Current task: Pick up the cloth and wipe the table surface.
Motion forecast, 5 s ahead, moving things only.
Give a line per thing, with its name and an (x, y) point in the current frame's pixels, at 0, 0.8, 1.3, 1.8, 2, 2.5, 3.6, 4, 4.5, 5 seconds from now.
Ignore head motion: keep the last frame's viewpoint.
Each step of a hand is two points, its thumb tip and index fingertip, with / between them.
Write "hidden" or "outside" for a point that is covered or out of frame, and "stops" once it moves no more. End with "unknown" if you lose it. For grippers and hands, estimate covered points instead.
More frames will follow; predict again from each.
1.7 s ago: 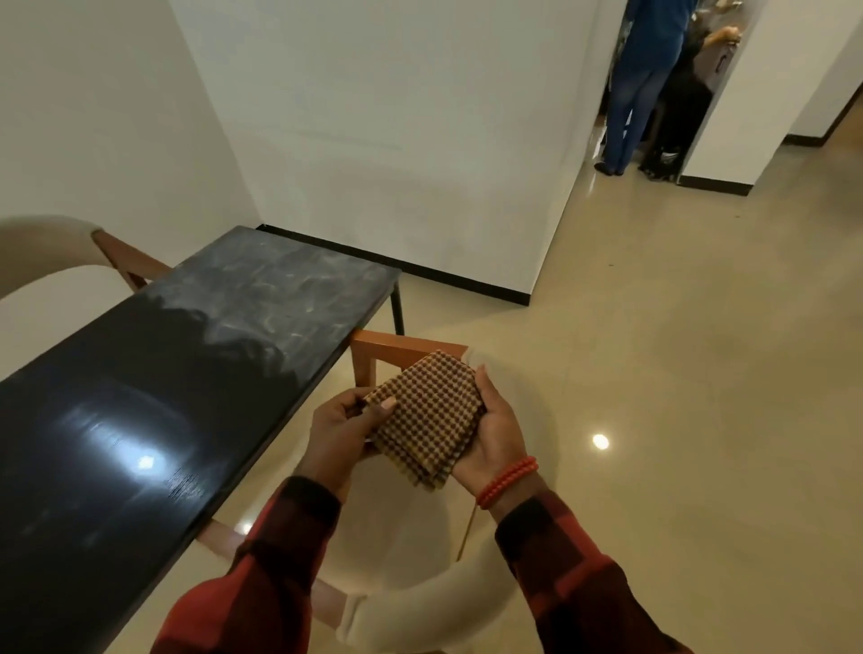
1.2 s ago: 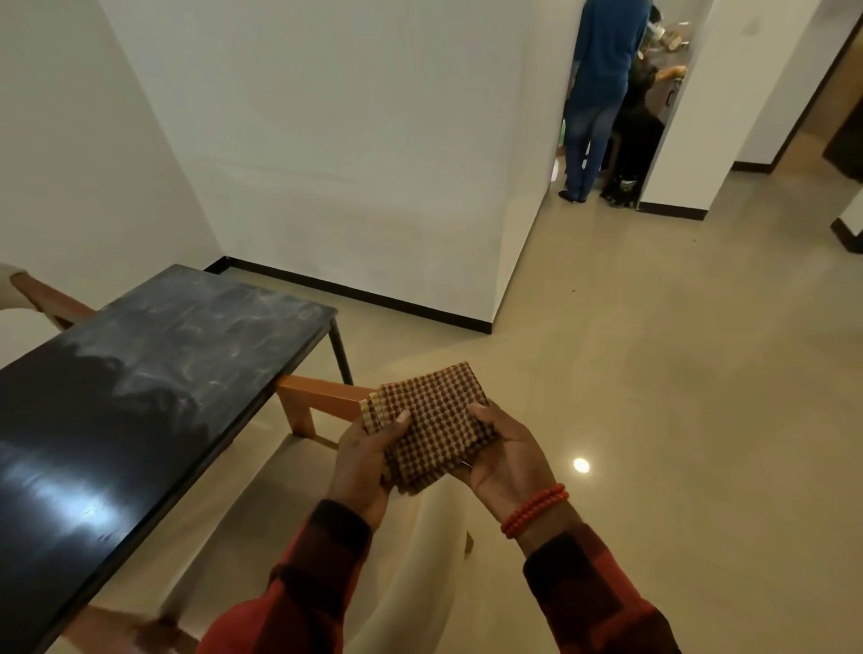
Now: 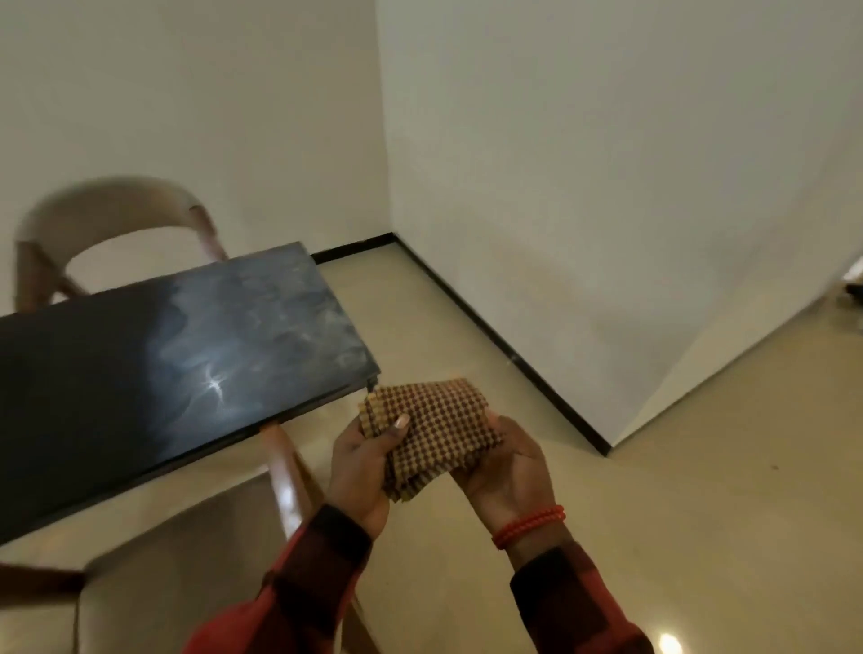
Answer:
folded brown checkered cloth: (430, 434) (410, 308) (333, 267) (267, 280) (253, 282) (206, 298) (168, 423) (171, 425) (179, 352) (173, 386)
left hand: (404, 425)/(406, 409) (400, 310)/(393, 305) (325, 270)/(307, 273) (265, 289)/(250, 295) (250, 294)/(236, 299) (196, 348)/(177, 351) (152, 472)/(162, 474) (154, 452)/(162, 467) (173, 435)/(174, 453) (176, 439)/(177, 459)
right hand: (484, 419)/(464, 409) (415, 295)/(404, 300) (334, 255)/(326, 266) (267, 269)/(260, 283) (252, 272)/(246, 277) (205, 298)/(192, 294) (179, 439)/(154, 457) (178, 439)/(141, 448) (175, 367)/(145, 365) (170, 409)/(137, 407)

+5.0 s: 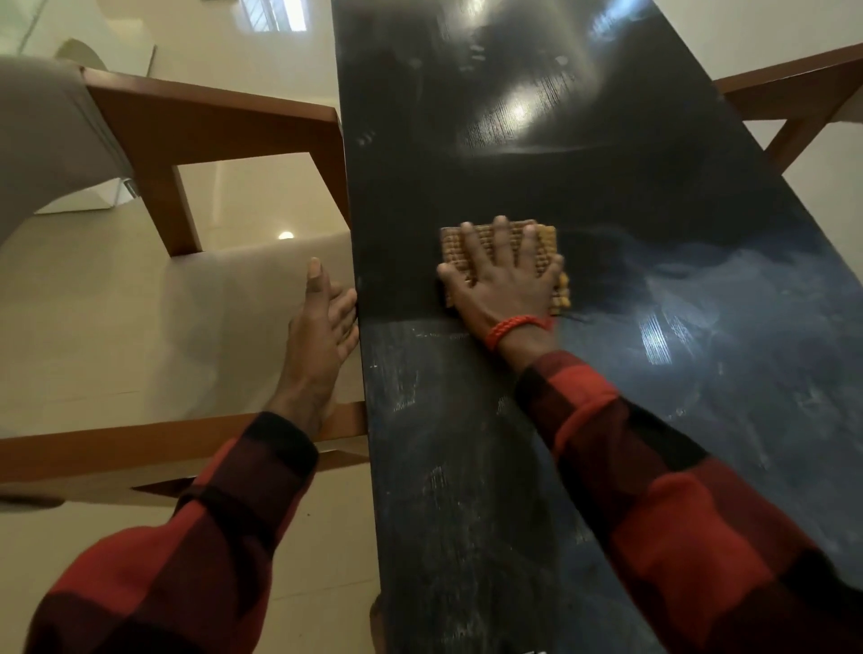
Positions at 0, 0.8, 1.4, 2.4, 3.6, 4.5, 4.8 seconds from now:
folded brown checkered cloth: (503, 267) (537, 274) (506, 288) (431, 332) (639, 334) (641, 382) (476, 465)
left hand: (316, 267)/(341, 280) (316, 284)/(339, 293) (311, 304)/(336, 308) (304, 327)/(326, 325) (382, 411)/(370, 390) (349, 483)/(364, 453) (326, 487)/(350, 451)
right hand: (446, 264)/(468, 223) (488, 273)/(500, 234) (453, 285)/(468, 243) (371, 349)/(382, 294) (587, 329)/(599, 286) (585, 375)/(604, 326) (415, 494)/(426, 421)

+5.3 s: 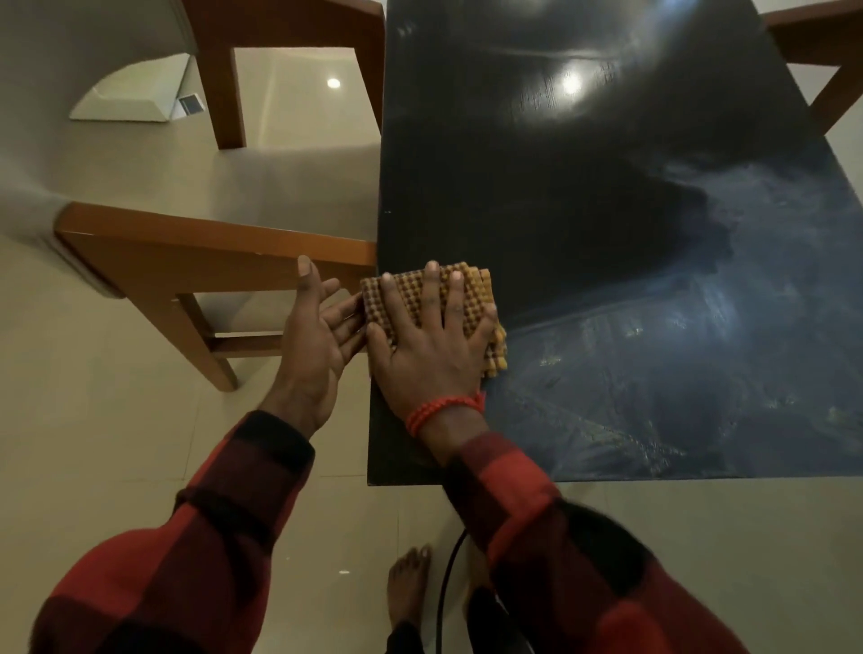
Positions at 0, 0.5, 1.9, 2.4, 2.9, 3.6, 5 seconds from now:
folded brown checkered cloth: (433, 321) (426, 239) (615, 299) (697, 276) (676, 284) (531, 406) (455, 412)
left hand: (308, 265)/(341, 279) (308, 282)/(340, 294) (538, 306)/(537, 243) (593, 284)/(582, 226) (591, 311)/(579, 268) (483, 383)/(498, 338) (408, 415)/(425, 372)
right hand: (378, 328)/(392, 277) (372, 242)/(387, 198) (564, 302)/(577, 253) (649, 270)/(663, 227) (625, 284)/(639, 239) (453, 415)/(478, 356) (370, 450)/(399, 368)

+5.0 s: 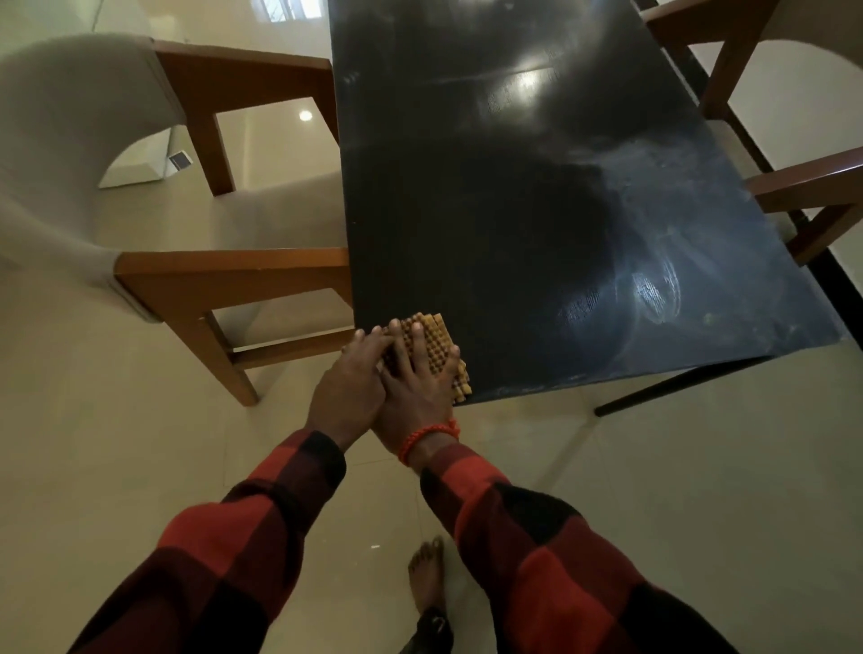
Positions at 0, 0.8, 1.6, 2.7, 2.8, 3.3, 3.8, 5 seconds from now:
folded brown checkered cloth: (419, 359) (583, 337) (643, 230) (674, 134) (697, 134) (687, 160) (699, 147) (703, 226)
left hand: (382, 363)/(392, 333) (562, 338)/(572, 303) (559, 208)/(555, 176) (593, 146)/(589, 117) (602, 146)/(598, 119) (606, 158)/(601, 131) (606, 159)/(603, 133) (640, 222)/(641, 189)
right hand: (362, 397)/(374, 334) (533, 361)/(545, 313) (607, 233)/(610, 201) (641, 143)/(642, 113) (660, 138)/(665, 109) (648, 183)/(652, 144) (663, 156)/(666, 127) (664, 242)/(664, 205)

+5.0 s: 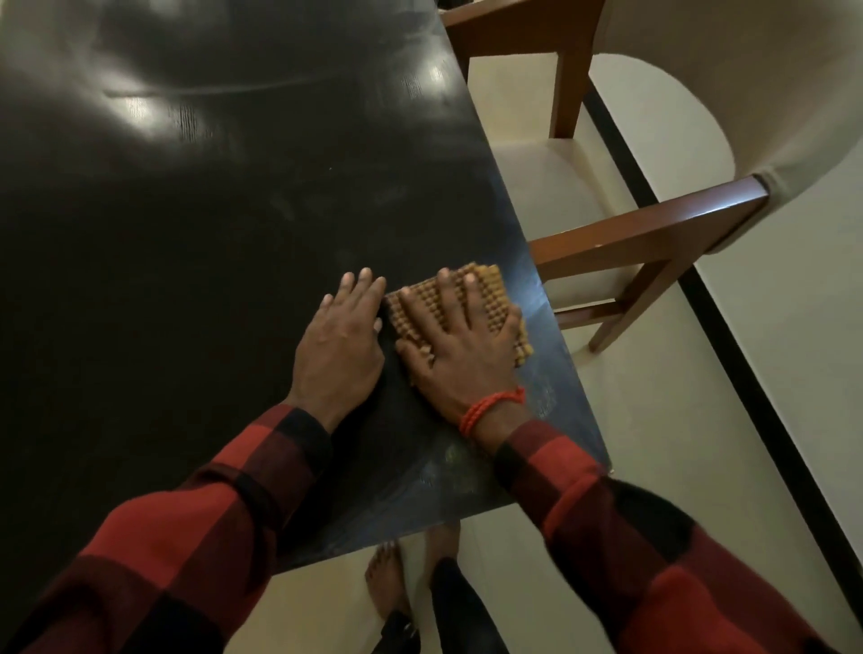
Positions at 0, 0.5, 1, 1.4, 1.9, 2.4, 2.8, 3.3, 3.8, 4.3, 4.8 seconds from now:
folded brown checkered cloth: (457, 318) (519, 297) (474, 357) (528, 340) (458, 448) (573, 426) (507, 475) (308, 493) (450, 475) (614, 477) (505, 592)
left hand: (372, 317)/(375, 269) (376, 335)/(375, 286) (385, 370)/(388, 321) (417, 393)/(423, 345) (404, 418)/(407, 368) (431, 454)/(443, 406) (362, 474)/(370, 426) (204, 526)/(201, 470) (319, 494)/(318, 440) (518, 493)/(524, 441) (446, 584)/(366, 499)
right hand: (406, 342)/(412, 288) (469, 302)/(482, 254) (425, 391)/(425, 333) (481, 363)/(481, 305) (392, 515)/(393, 435) (529, 442)/(535, 381) (463, 532)/(450, 466) (283, 581)/(229, 546) (431, 522)/(404, 472) (628, 452)/(608, 433) (590, 536)/(485, 528)

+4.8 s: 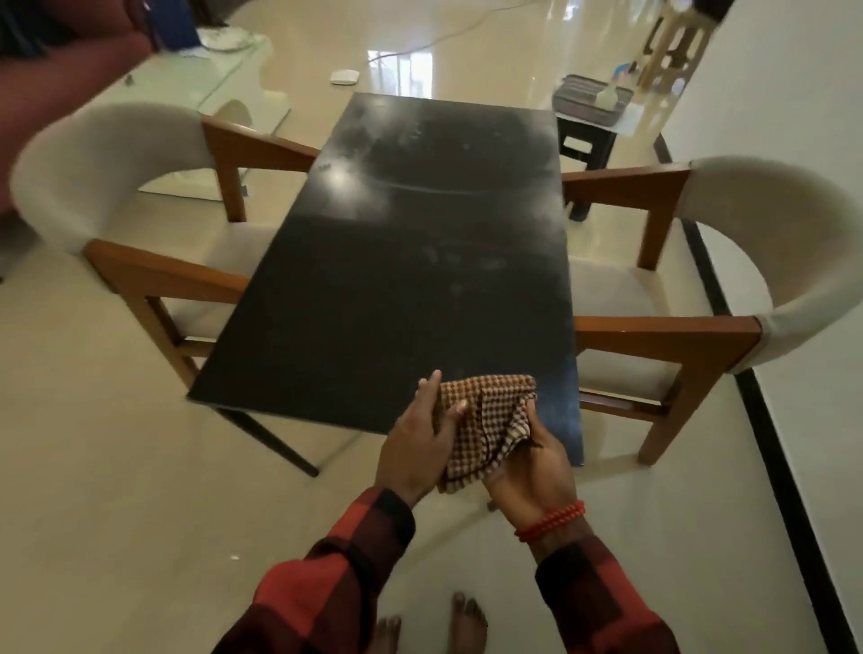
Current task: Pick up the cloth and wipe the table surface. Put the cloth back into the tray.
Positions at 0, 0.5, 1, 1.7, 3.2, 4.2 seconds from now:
folded brown checkered cloth: (484, 425) (159, 430) outside outside outside outside
left hand: (461, 400)/(438, 368) (129, 432)/(92, 406) outside outside outside outside
right hand: (529, 405)/(485, 399) (217, 346)/(178, 370) outside outside outside outside

